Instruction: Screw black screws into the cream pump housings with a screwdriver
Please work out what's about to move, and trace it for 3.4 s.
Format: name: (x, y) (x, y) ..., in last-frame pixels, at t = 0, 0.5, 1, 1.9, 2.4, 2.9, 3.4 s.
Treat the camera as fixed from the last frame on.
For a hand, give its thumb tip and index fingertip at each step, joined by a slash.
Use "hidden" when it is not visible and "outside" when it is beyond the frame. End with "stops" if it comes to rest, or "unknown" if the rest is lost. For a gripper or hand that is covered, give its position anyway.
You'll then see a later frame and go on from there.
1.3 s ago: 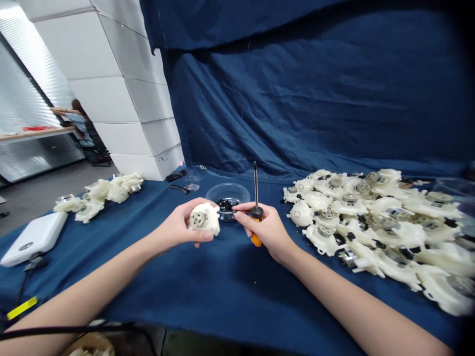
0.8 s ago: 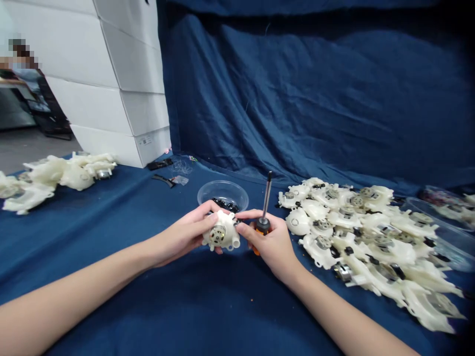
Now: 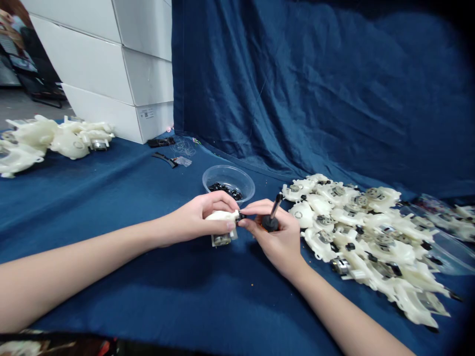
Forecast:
cream pump housing: (223, 226) (223, 227) (220, 234) (219, 233) (215, 230) (215, 231) (218, 234)
orange and black screwdriver: (271, 221) (261, 221) (256, 228) (258, 223) (277, 257) (272, 259) (275, 281)
small black screw: (241, 217) (238, 215) (234, 220) (233, 216) (228, 207) (227, 209) (229, 212)
left hand: (238, 228)/(237, 214) (239, 229)/(236, 217) (236, 230)/(234, 232) (232, 216)/(230, 224) (229, 210)/(226, 212) stops
right hand: (240, 221)/(242, 213) (241, 219)/(236, 211) (237, 226)/(233, 219) (239, 219)/(237, 206) (282, 271)/(270, 241) (284, 279)/(264, 247) (273, 288)/(262, 258)

